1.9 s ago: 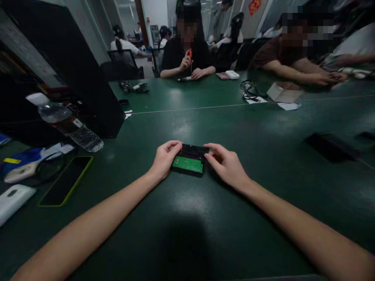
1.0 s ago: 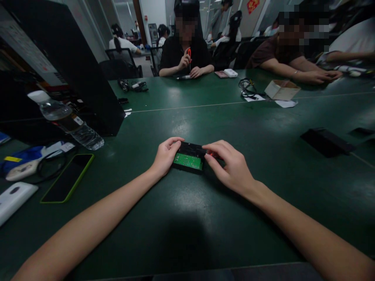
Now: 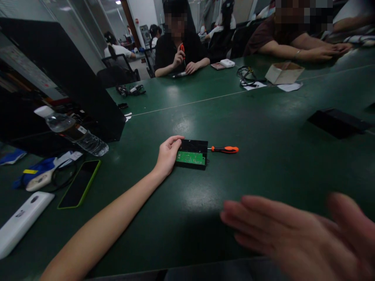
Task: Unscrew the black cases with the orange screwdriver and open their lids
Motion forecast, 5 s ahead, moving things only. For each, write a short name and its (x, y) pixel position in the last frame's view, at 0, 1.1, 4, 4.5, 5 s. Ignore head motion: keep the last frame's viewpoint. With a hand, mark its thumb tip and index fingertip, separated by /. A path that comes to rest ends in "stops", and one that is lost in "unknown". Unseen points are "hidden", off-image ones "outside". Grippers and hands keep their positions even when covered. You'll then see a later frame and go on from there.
black case with green circuit board: (191, 160) (191, 160) (191, 160) (189, 169) outside
flat black lid: (193, 146) (195, 149) (192, 150) (186, 146) (193, 146)
left hand: (181, 141)/(184, 139) (184, 146)/(187, 145) (179, 147)/(181, 144) (174, 144)/(175, 141) (188, 150)/(187, 143)
right hand: (300, 186)/(234, 195) (230, 138)/(210, 141) (242, 270)/(227, 240) (199, 177)/(191, 159) outside

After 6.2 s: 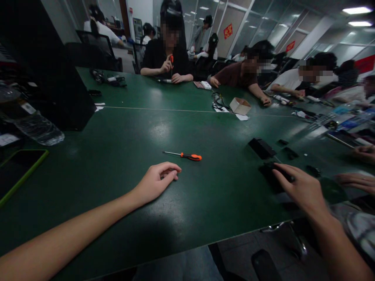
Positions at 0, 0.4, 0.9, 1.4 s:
flat black lid: (280, 171) (271, 168) (270, 169) (277, 173)
right hand: (276, 171)/(275, 164) (275, 171)/(270, 163) (275, 172)/(269, 163) (280, 159)/(279, 162)

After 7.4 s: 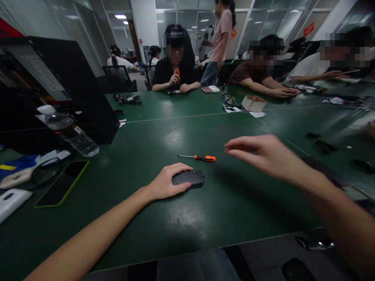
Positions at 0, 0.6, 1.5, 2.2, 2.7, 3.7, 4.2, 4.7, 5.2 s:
closed black case: (189, 180) (192, 172) (194, 171) (195, 170) (195, 173) stops
orange and black screwdriver: (203, 158) (209, 135) (205, 134) (204, 133) (204, 138) (205, 147) (207, 145) (208, 147) (203, 155)
left hand: (191, 185)/(194, 171) (199, 176)/(199, 165) (199, 174)/(199, 162) (200, 174)/(200, 162) (200, 177)/(199, 164) (198, 179)/(195, 161) (194, 180)/(192, 169) stops
right hand: (229, 156)/(223, 146) (203, 138)/(205, 134) (199, 134)/(202, 129) (196, 125)/(204, 128) (197, 134)/(202, 133) (207, 151)/(196, 146) (210, 147)/(194, 144) (203, 148)/(200, 148) (198, 156)/(197, 157)

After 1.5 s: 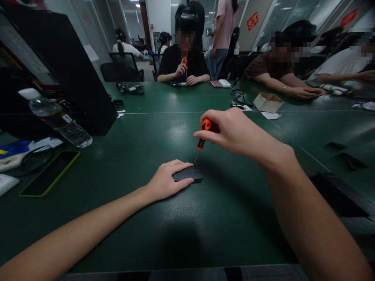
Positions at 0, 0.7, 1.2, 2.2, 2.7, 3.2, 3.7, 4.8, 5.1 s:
orange and black screwdriver: (203, 137) (202, 133) (201, 141) (199, 153) (202, 152) (203, 154) (196, 163) stops
left hand: (193, 180)/(194, 166) (193, 180)/(196, 166) (193, 184)/(194, 168) (191, 185)/(190, 164) (186, 186)/(186, 172) (186, 186)/(186, 170) (185, 186)/(187, 170) (187, 175)/(192, 176) (187, 174)/(192, 176)
right hand: (195, 135)/(200, 129) (195, 123)/(204, 128) (193, 135)/(199, 134) (202, 157)/(190, 150) (206, 153)/(187, 147) (197, 154)/(193, 153) (190, 163)/(188, 164) stops

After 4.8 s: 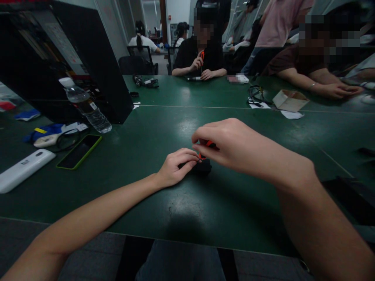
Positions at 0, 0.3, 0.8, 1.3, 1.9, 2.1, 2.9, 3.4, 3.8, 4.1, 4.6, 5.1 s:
orange and black screwdriver: (204, 150) (205, 151) (203, 152) (202, 152) (201, 150) (201, 151) (203, 151) (204, 151) (204, 148) (206, 148) (203, 152) (202, 160)
right hand: (197, 146)/(200, 152) (198, 147)/(200, 152) (195, 149)/(198, 153) (194, 148)/(194, 150) (194, 144)/(193, 147) (193, 145)/(193, 148) (193, 147)/(194, 147) (211, 154)/(198, 152) (214, 156)/(204, 158) (206, 149)/(208, 146) (211, 155)/(207, 158) (211, 157)/(197, 158)

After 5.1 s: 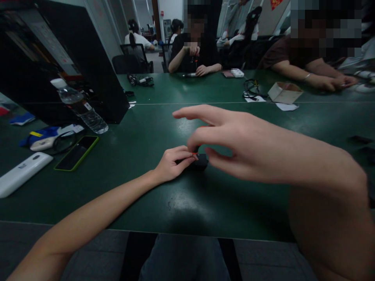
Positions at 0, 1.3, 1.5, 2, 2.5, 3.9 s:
orange and black screwdriver: (196, 153) (243, 141) (240, 142) (235, 145) (244, 142) (224, 146)
left hand: (194, 159)/(198, 161) (198, 168)/(198, 154) (199, 168)/(197, 154) (198, 168)/(197, 154) stops
right hand: (204, 149)/(191, 151) (246, 125)/(247, 138) (243, 127)/(245, 139) (239, 130)/(240, 142) (248, 126)/(248, 138) (221, 133)/(223, 144)

